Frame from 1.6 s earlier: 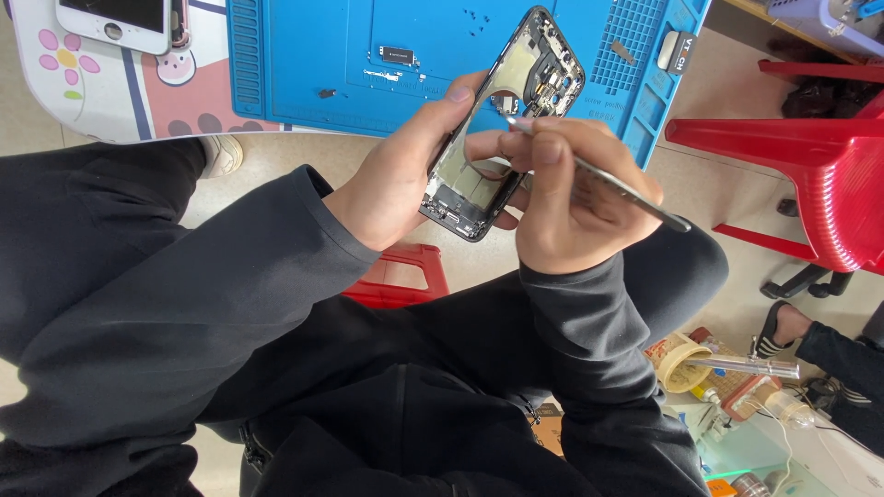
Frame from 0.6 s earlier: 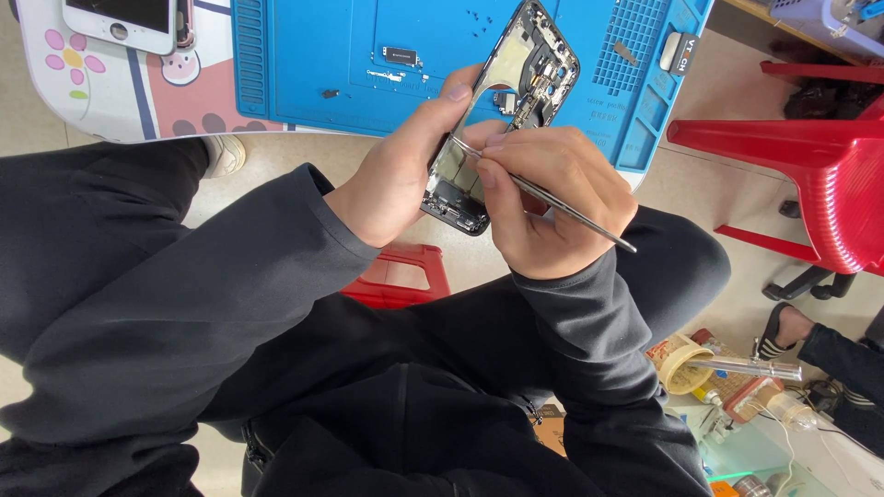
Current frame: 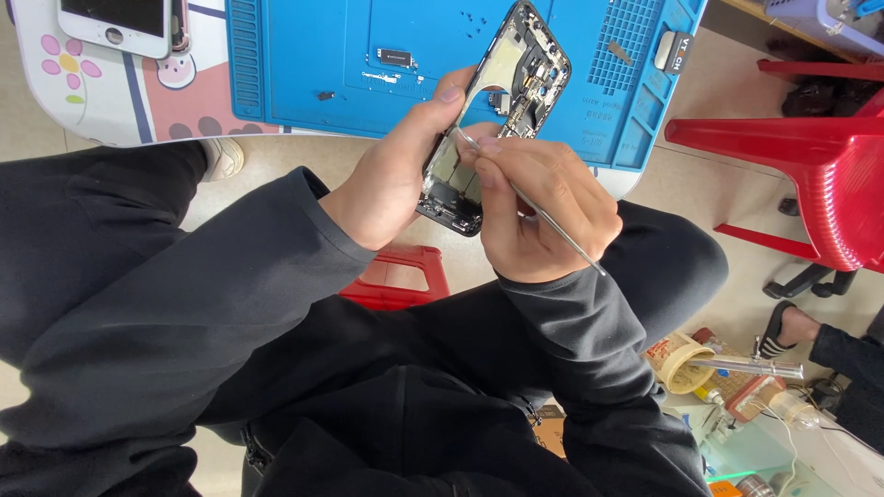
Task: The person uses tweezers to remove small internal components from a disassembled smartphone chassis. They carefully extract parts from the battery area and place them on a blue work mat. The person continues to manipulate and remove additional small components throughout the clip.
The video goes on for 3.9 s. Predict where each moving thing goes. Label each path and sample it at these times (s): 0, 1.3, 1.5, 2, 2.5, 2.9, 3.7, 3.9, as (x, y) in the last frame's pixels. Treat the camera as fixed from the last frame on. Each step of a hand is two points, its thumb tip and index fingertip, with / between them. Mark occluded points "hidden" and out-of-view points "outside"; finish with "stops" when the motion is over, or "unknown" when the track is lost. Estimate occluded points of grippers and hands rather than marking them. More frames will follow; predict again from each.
curved metal tweezers: (532, 204) (533, 188) (534, 190) (564, 165) (610, 142) (663, 123) (537, 182) (534, 182)
left hand: (460, 87)/(517, 66) (452, 88)/(511, 63) (457, 89)/(517, 65) (453, 80)/(523, 62) (460, 94)/(515, 78) (458, 100)/(519, 90) (451, 89)/(511, 67) (453, 93)/(510, 66)
right hand: (493, 157)/(486, 155) (486, 147)/(477, 157) (491, 145)/(483, 147) (521, 131)/(512, 125) (567, 102)/(559, 97) (627, 80)/(616, 70) (481, 147)/(479, 149) (475, 141)/(469, 149)

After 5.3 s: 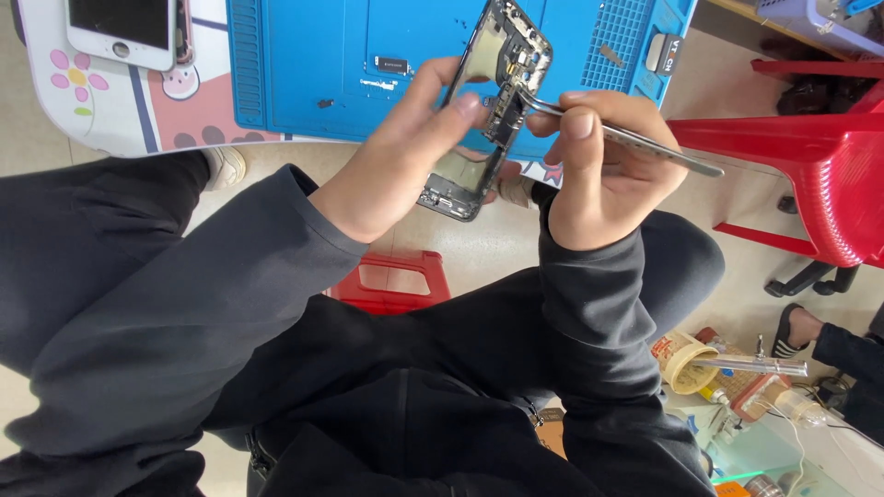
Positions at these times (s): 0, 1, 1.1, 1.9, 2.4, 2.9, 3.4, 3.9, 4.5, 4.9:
disassembled smartphone chassis: (483, 108) (482, 105) (482, 96) (681, 91) (638, 103) (521, 136) (454, 113) (477, 138) (503, 153) (503, 157)
curved metal tweezers: (620, 135) (628, 198) (753, 175) (802, 143) (770, 146) (672, 107) (669, 73) (512, 188) (522, 184) (565, 201)
left hand: (473, 99)/(500, 68) (463, 76)/(480, 76) (474, 76)/(483, 77) (462, 16)/(482, 25) (506, 95)/(494, 39) (488, 132)/(524, 84) (399, 106)/(462, 98) (422, 97)/(513, 128) (453, 108)/(535, 163) (462, 122)/(524, 128)
right hand: (582, 114)/(568, 107) (575, 137)/(573, 140) (724, 119)/(702, 90) (789, 91)/(803, 89) (754, 94)/(762, 94) (627, 78)/(683, 21) (650, 89)/(689, 97) (503, 154)/(477, 153) (514, 149)/(501, 165) (583, 193)/(532, 160)

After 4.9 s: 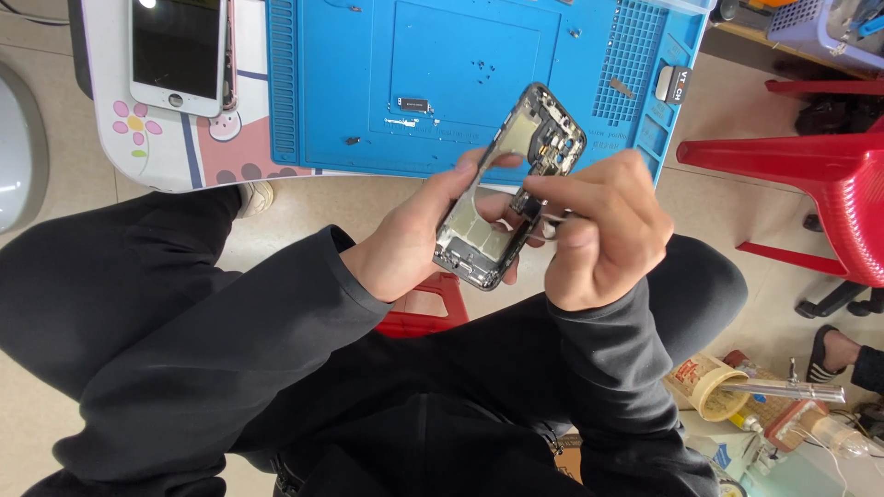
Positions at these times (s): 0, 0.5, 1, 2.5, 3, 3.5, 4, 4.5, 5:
disassembled smartphone chassis: (510, 186) (512, 184) (510, 187) (497, 177) (495, 173) (495, 166) (491, 161) (492, 156) (487, 152)
curved metal tweezers: (566, 229) (536, 217) (535, 214) (520, 211) (540, 203) (533, 204) (528, 210) stops
left hand: (470, 156)/(529, 159) (471, 155)/(537, 165) (472, 157)/(542, 173) (464, 154)/(518, 197) (463, 146)/(528, 191) (460, 145)/(527, 175) (458, 142)/(526, 170) (442, 146)/(505, 162) (433, 152)/(492, 153)
right hand: (581, 223)/(536, 190) (513, 187)/(505, 198) (515, 186)/(505, 196) (500, 187)/(489, 190) (501, 169)/(499, 181) (483, 181)/(493, 178) (489, 183)/(500, 176) (485, 179)/(501, 179) (477, 179)/(492, 189)

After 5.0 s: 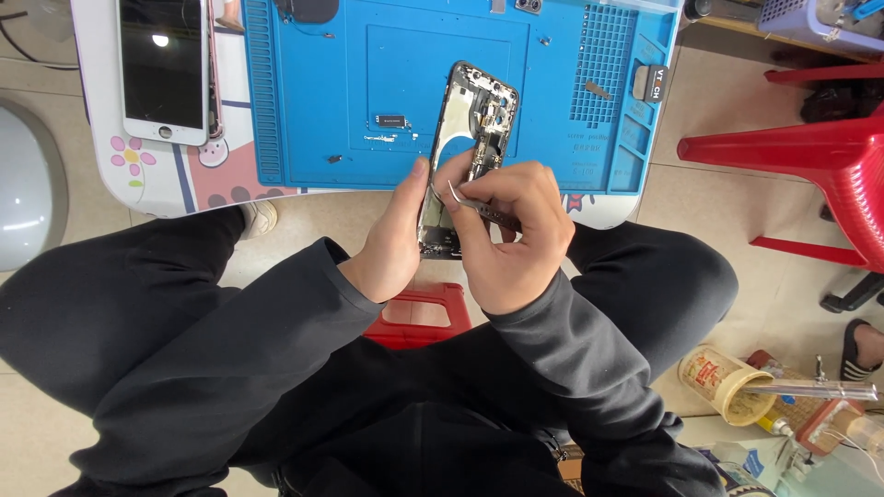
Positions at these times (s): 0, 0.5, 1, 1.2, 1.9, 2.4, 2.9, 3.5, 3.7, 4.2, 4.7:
disassembled smartphone chassis: (466, 162) (458, 157) (467, 161) (470, 162) (466, 162) (480, 188) (487, 171) (482, 172) (474, 171) (464, 174) (473, 179)
curved metal tweezers: (497, 217) (489, 212) (529, 201) (538, 195) (692, 151) (712, 191) (554, 199) (541, 209) (531, 204) (518, 216) (529, 234)
left hand: (412, 165)/(472, 162) (406, 167)/(467, 140) (415, 161)/(493, 146) (418, 163)/(502, 155) (403, 141)/(497, 123) (440, 151)/(526, 139) (434, 120)/(537, 134) (432, 125)/(516, 141) (425, 122)/(510, 128) (402, 127)/(495, 139) (410, 145)/(481, 149)
right hand: (451, 189)/(464, 197) (444, 182)/(451, 186) (485, 166)/(492, 164) (501, 168)/(510, 151) (702, 144)/(684, 75) (660, 176)/(619, 145) (505, 193)/(499, 181) (483, 194)/(484, 191) (470, 192)/(471, 189) (458, 200)/(460, 197) (471, 215)/(470, 210)

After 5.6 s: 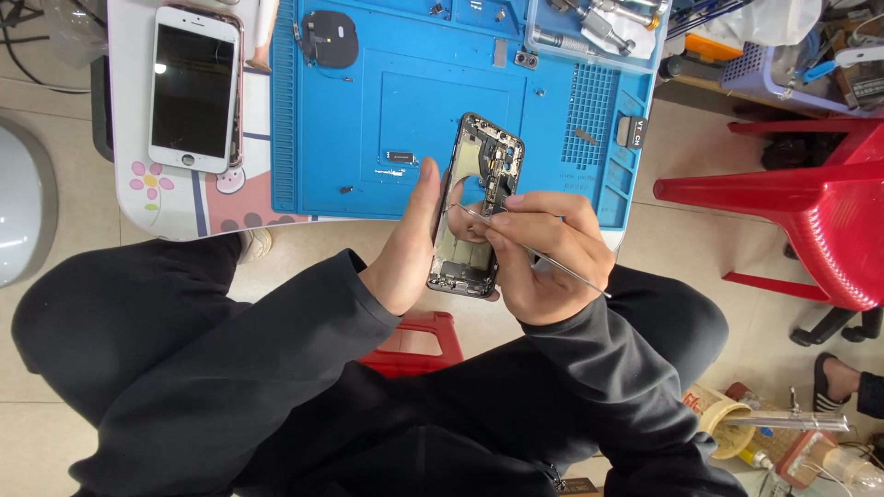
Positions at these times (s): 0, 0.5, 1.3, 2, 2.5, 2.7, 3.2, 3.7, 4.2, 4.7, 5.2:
disassembled smartphone chassis: (475, 206) (472, 209) (470, 179) (470, 179) (470, 179) (500, 198) (612, 155) (606, 162) (583, 167) (519, 206) (494, 222)
curved metal tweezers: (533, 250) (582, 217) (594, 216) (555, 253) (614, 183) (589, 178) (710, 173) (708, 177) (686, 177) (633, 188) (670, 197)
left hand: (432, 146)/(505, 166) (443, 167)/(491, 167) (485, 174)/(496, 167) (489, 180)/(488, 183) (500, 186)/(496, 191) (531, 211)/(524, 215) (464, 113)/(460, 116) (459, 118)/(454, 116) (446, 117)/(451, 118) (465, 143)/(536, 157) (472, 176)/(533, 160)
right hand: (494, 220)/(492, 225) (534, 195)/(528, 196) (540, 193)/(545, 194) (529, 214)/(524, 215) (607, 146)/(586, 132) (549, 147)/(563, 136) (684, 128)/(695, 130) (679, 131)/(693, 131) (658, 129)/(671, 130) (589, 162)/(604, 151) (737, 237)/(734, 116)

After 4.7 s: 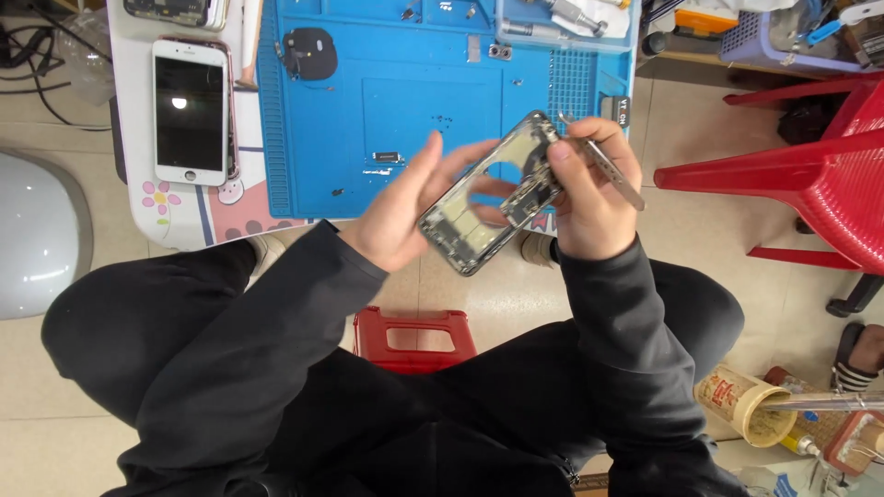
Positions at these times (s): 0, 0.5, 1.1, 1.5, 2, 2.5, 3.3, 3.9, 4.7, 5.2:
disassembled smartphone chassis: (495, 193) (462, 208) (467, 220) (470, 225) (470, 226) (468, 226) (463, 223) (460, 223) (462, 215) (464, 212)
curved metal tweezers: (605, 166) (622, 166) (523, 250) (529, 248) (524, 250) (520, 252) (514, 249) (517, 242) (508, 261) (505, 262)
left hand: (428, 136)/(504, 144) (432, 165)/(497, 147) (441, 174)/(500, 171) (447, 183)/(492, 162) (448, 184)/(491, 164) (447, 186)/(489, 166) (444, 181)/(489, 167) (443, 177)/(491, 169) (439, 178)/(482, 157) (437, 175)/(484, 155)
right hand: (558, 144)/(574, 133) (682, 198)/(676, 82) (471, 248)/(482, 236) (486, 233)/(476, 240) (481, 234)/(473, 238) (477, 237)/(470, 244) (476, 231)/(463, 235) (487, 227)/(469, 233) (464, 239)/(463, 236) (463, 225)/(462, 229)

